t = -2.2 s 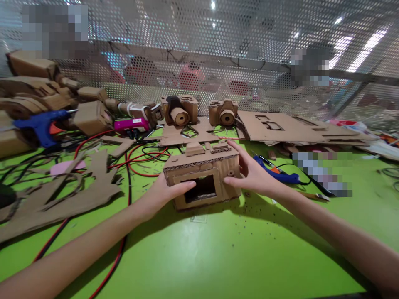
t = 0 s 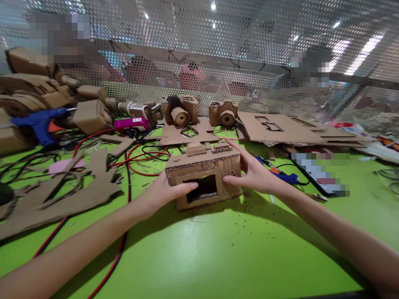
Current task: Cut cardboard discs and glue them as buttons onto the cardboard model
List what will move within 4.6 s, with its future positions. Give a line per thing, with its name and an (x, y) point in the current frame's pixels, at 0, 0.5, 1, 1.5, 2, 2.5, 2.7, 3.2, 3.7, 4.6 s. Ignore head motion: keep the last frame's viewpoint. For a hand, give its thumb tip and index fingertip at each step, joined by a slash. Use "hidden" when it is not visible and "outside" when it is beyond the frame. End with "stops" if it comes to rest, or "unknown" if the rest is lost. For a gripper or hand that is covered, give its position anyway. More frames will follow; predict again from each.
cardboard camera model with rectangular screen opening: (204, 176) (204, 175) (176, 151) stops
blue hot glue gun: (279, 174) (279, 174) (266, 173) (270, 169) (297, 150) (296, 153) (291, 156) (288, 170) (291, 188) (287, 190)
small cardboard disc with center hole: hidden (247, 194) (247, 194) (247, 194) (247, 193) (243, 188) (242, 185) (238, 179) stops
left hand: (201, 181)/(198, 160) (202, 181)/(199, 165) (178, 161)/(169, 145) unknown
right hand: (222, 179)/(224, 138) (223, 181)/(224, 137) (274, 184)/(267, 177) (275, 175)/(266, 169) (286, 159)/(285, 162) (281, 162)/(279, 161) (278, 164)/(278, 163) (274, 177)/(269, 175) (270, 187)/(280, 193) (270, 190)/(281, 195)

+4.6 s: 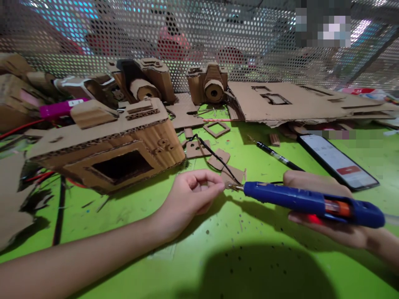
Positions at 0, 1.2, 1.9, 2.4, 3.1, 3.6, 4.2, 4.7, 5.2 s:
blue hot glue gun: (310, 203) (311, 203) (310, 202) (310, 203) (310, 208) (310, 208) (312, 181) (277, 162) (316, 190)
small cardboard disc with center hole: (228, 185) (228, 186) (228, 185) (228, 185) (227, 184) (228, 185) (228, 184) (231, 190) (235, 231)
left hand: (231, 188)/(225, 188) (232, 186)/(225, 188) (230, 187)/(225, 187) (231, 188)/(224, 188) (230, 186)/(224, 188) (230, 188)/(223, 189) (230, 188)/(223, 190) (231, 194)/(227, 197) (232, 247)/(223, 291)
right hand: (283, 212)/(299, 214) (283, 211)/(299, 213) (282, 211)/(296, 213) (288, 211)/(296, 214) (295, 215)/(304, 215) (286, 209)/(301, 215) (286, 182)/(296, 191) (280, 171)/(274, 155) (299, 194)/(300, 204)

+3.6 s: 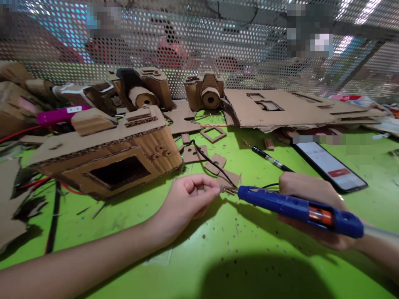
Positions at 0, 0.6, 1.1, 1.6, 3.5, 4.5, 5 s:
cardboard camera model with rectangular screen opening: (112, 154) (112, 154) (112, 154) (112, 154) (131, 157) (190, 201) (170, 222)
blue hot glue gun: (299, 209) (301, 184) (271, 166) (301, 191) stops
small cardboard disc with center hole: (223, 189) (223, 188) (227, 194) (230, 238) (231, 224) (259, 208) (246, 226)
left hand: (225, 192)/(219, 193) (226, 191)/(219, 194) (226, 197)/(223, 201) (225, 248)/(217, 293) (123, 155)/(114, 111) (196, 191)/(168, 138) (183, 206)/(178, 139)
right hand: (278, 211)/(293, 216) (278, 185)/(288, 194) (274, 175)/(268, 159) (288, 196)/(289, 205) (235, 221)/(244, 228) (262, 207)/(262, 218) (250, 219)/(258, 231)

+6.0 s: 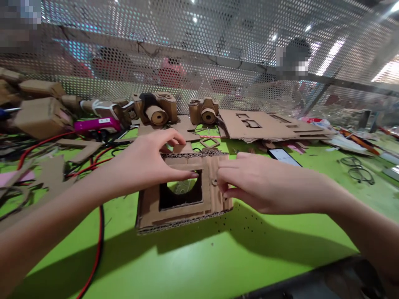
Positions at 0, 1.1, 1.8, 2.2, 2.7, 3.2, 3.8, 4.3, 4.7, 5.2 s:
cardboard camera model with rectangular screen opening: (185, 189) (184, 188) (184, 188) (185, 194) (185, 198) (185, 198) (184, 202) (185, 202) (182, 200) (182, 200)
small cardboard disc with center hole: hidden hidden (219, 191) (222, 195) (222, 199) (223, 200) (222, 202) (222, 202) (217, 197) (216, 199)
left hand: (194, 166)/(185, 149) (190, 171)/(185, 150) (190, 172)/(184, 150) (191, 178)/(189, 149) (190, 183)/(192, 155) (191, 179)/(190, 155) (190, 184)/(191, 157) (190, 187)/(190, 158) (181, 179)/(182, 155) (177, 181)/(181, 156)
right hand: (226, 191)/(230, 200) (229, 176)/(225, 193) (216, 179)/(218, 184) (220, 191)/(222, 157) (216, 198)/(221, 159) (217, 199)/(222, 159) (219, 192)/(221, 160) (219, 191)/(221, 160) (224, 196)/(218, 157) (224, 198)/(219, 156)

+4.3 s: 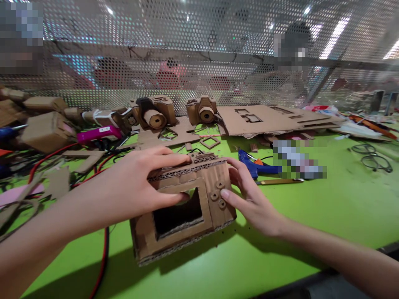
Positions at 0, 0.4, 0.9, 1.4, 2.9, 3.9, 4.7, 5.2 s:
cardboard camera model with rectangular screen opening: (183, 206) (181, 203) (181, 204) (180, 204) (179, 201) (181, 198) stops
small cardboard disc with center hole: (222, 203) (218, 198) (217, 200) (217, 199) (216, 196) stops
left hand: (186, 191)/(187, 160) (178, 183)/(179, 158) (174, 185)/(179, 158) (175, 187)/(179, 159) (173, 181)/(180, 157) stops
right hand: (218, 192)/(218, 159) (223, 198)/(216, 156) (223, 199)/(216, 156) (226, 194)/(216, 155) (231, 182)/(231, 194) (236, 169)/(239, 174) (226, 214)/(213, 215) (244, 203)/(241, 220)

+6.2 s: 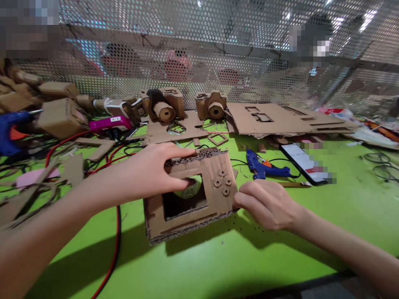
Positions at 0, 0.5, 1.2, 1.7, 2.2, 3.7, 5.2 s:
cardboard camera model with rectangular screen opening: (190, 194) (190, 194) (191, 194) (192, 194) (192, 194) (194, 185) (151, 142)
small cardboard disc with center hole: (226, 191) (226, 192) (226, 190) (226, 191) (226, 191) (211, 208) hidden
large cardboard sheet with rectangular cutouts: (279, 119) (279, 119) (279, 119) (279, 119) (279, 119) (279, 119) (349, 93)
left hand: (185, 178)/(192, 152) (186, 178)/(192, 152) (185, 178)/(193, 152) (184, 178)/(192, 151) (183, 179)/(192, 151) (174, 179)/(190, 156) (128, 131)/(145, 123)
right hand: (244, 197)/(240, 206) (244, 200)/(234, 202) (246, 189)/(245, 200) (233, 192)/(234, 194) (254, 160)/(258, 169) (213, 221)/(220, 146) (359, 114)/(351, 104)

